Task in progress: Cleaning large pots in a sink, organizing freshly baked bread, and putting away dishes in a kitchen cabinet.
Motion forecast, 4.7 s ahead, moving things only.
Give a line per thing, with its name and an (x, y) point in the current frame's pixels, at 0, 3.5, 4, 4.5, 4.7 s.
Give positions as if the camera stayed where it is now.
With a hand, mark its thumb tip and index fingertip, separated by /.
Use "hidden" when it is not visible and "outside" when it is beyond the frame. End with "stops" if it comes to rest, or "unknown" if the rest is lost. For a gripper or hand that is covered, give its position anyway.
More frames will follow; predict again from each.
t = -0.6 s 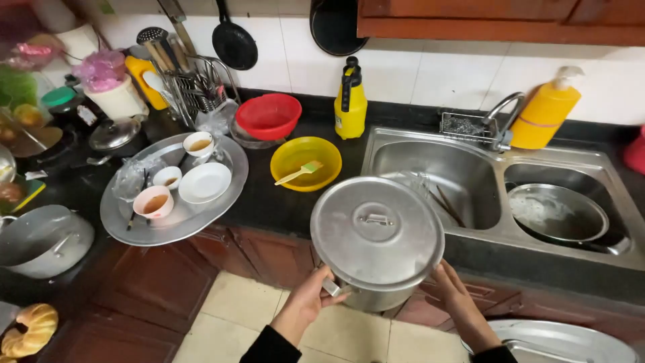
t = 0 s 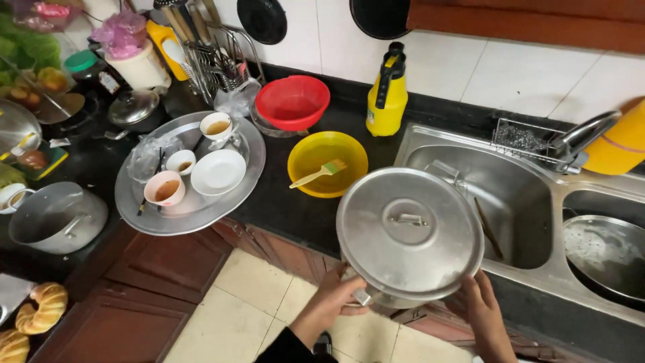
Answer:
large aluminum stockpot: (407, 256) hidden hidden hidden (426, 263)
round aluminum pot lid: (409, 231) (216, 214) (237, 191) (247, 188) (248, 188)
left hand: (373, 276)/(363, 265) (213, 211)/(213, 212) (237, 192)/(233, 181) (250, 189)/(245, 182) (248, 184)/(247, 181)

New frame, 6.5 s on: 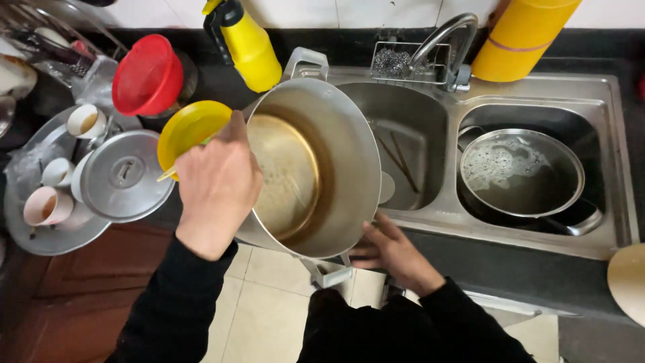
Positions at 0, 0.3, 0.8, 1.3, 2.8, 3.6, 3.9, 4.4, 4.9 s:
large aluminum stockpot: (300, 169) (278, 157) (280, 120) (286, 113) (355, 122) (345, 130) (350, 120) (341, 111) (340, 128)
chrome faucet handle: (461, 79) (461, 79) (461, 79) (461, 79) (461, 78) (469, 69) stops
left hand: (243, 159)/(236, 118) (295, 128)/(287, 92) (355, 90)/(351, 98) (358, 81)/(354, 94) (306, 96)/(300, 92) (312, 86)/(303, 56) (342, 67)/(305, 29) (320, 117)/(290, 65) (314, 82)/(305, 58)
right hand: (361, 222)/(365, 214) (321, 228)/(319, 222) (306, 207)/(302, 217) (313, 196)/(303, 210) (461, 90)/(463, 93) (386, 164)/(374, 169) (380, 175)/(363, 177) (357, 167)/(344, 182) (381, 153)/(385, 158)

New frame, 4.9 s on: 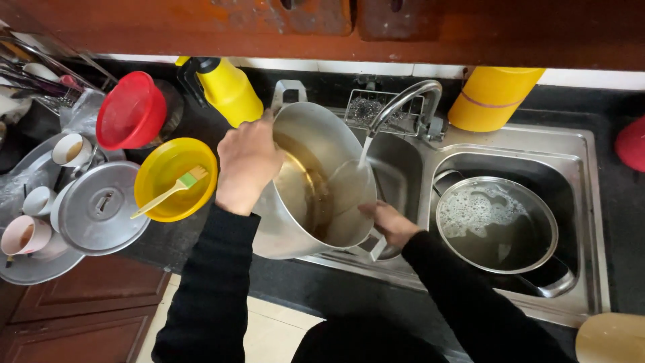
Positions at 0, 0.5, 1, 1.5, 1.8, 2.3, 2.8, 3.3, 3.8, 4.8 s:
large aluminum stockpot: (308, 179) (316, 181) (303, 173) (306, 168) (312, 187) (321, 187) (323, 210) (318, 227) (300, 217) (269, 257)
left hand: (276, 142)/(270, 116) (269, 150)/(264, 114) (311, 168)/(238, 138) (265, 156)/(240, 115) (278, 139)/(271, 107) (273, 161)/(268, 149) (259, 181)/(253, 167) (250, 249)/(253, 235) (248, 271)/(226, 246) (209, 307)/(192, 275)
right hand: (352, 202)/(360, 204) (364, 210)/(360, 208) (342, 232)/(328, 236) (340, 220)/(332, 244) (357, 206)/(357, 208) (358, 242)/(347, 252) (442, 146)/(450, 140) (428, 156)/(422, 170) (355, 223)/(368, 191) (340, 268)/(343, 228)

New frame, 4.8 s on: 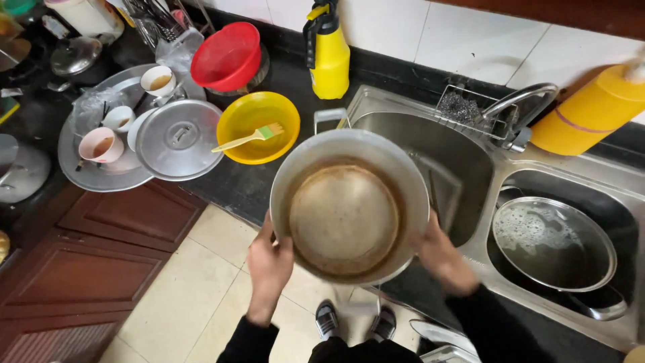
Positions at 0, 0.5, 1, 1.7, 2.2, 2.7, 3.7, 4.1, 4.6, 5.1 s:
large aluminum stockpot: (350, 207) (349, 211) (362, 199) (344, 213) (340, 213) (337, 213) (337, 210) (340, 206) (339, 195) (349, 183)
left hand: (291, 237)/(277, 206) (284, 240)/(271, 208) (298, 234)/(285, 199) (281, 245)/(267, 210) (306, 225)/(294, 198) (338, 210)/(337, 205) (310, 223)/(322, 175) (269, 195)/(275, 171) (320, 137)/(316, 126) (360, 119)/(345, 119)
right hand: (416, 231)/(417, 200) (411, 240)/(410, 211) (425, 226)/(427, 195) (403, 237)/(409, 201) (397, 230)/(410, 203) (393, 233)/(404, 208) (370, 249)/(404, 234) (378, 259)/(403, 226) (377, 248)/(369, 246) (374, 245)/(370, 246)

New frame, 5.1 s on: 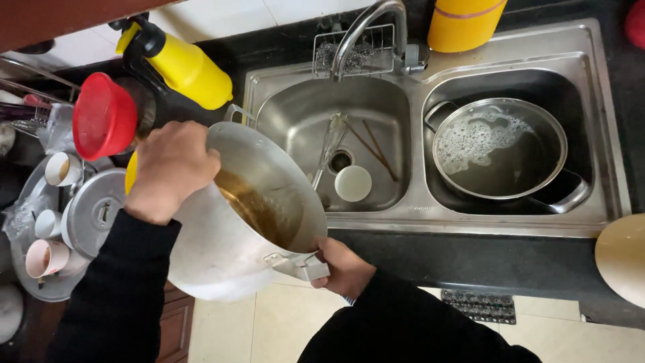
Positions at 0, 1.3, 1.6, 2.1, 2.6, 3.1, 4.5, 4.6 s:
large aluminum stockpot: (245, 210) (257, 189) (251, 188) (239, 180) (234, 175) (234, 163) (212, 178) (215, 181)
left hand: (208, 149)/(204, 149) (244, 121)/(233, 119) (248, 119)/(234, 116) (258, 114)/(249, 116) (275, 107)/(271, 112) (312, 110)/(313, 114) (283, 128)/(284, 134) (272, 130)/(269, 131)
right hand: (306, 251)/(307, 251) (309, 237)/(311, 241) (305, 236)/(307, 241) (304, 239)/(307, 244) (300, 231)/(305, 239) (294, 231)/(290, 242) (276, 248)/(285, 254) (284, 255)/(287, 256)

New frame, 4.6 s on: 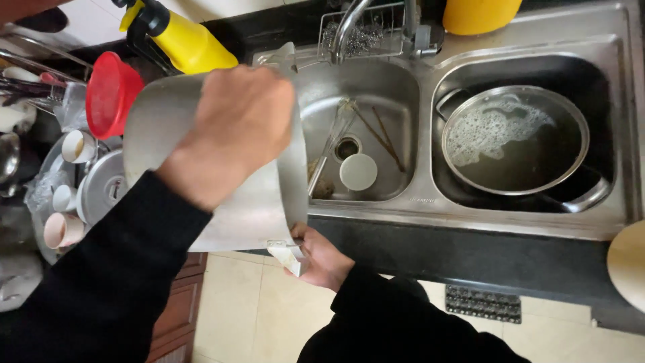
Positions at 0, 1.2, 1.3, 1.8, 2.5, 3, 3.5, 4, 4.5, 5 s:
large aluminum stockpot: (216, 163) outside outside outside outside outside outside outside stops
golden horseshoe-shaped bread: hidden (17, 355) (17, 355) (17, 355) (17, 355) (17, 355) (17, 355) (17, 355) (15, 355) outside
left hand: (272, 113)/(269, 114) outside outside outside outside outside outside outside outside outside
right hand: (284, 240)/(287, 241) outside outside outside outside outside outside outside/(11, 308) (49, 326)/(66, 310) outside

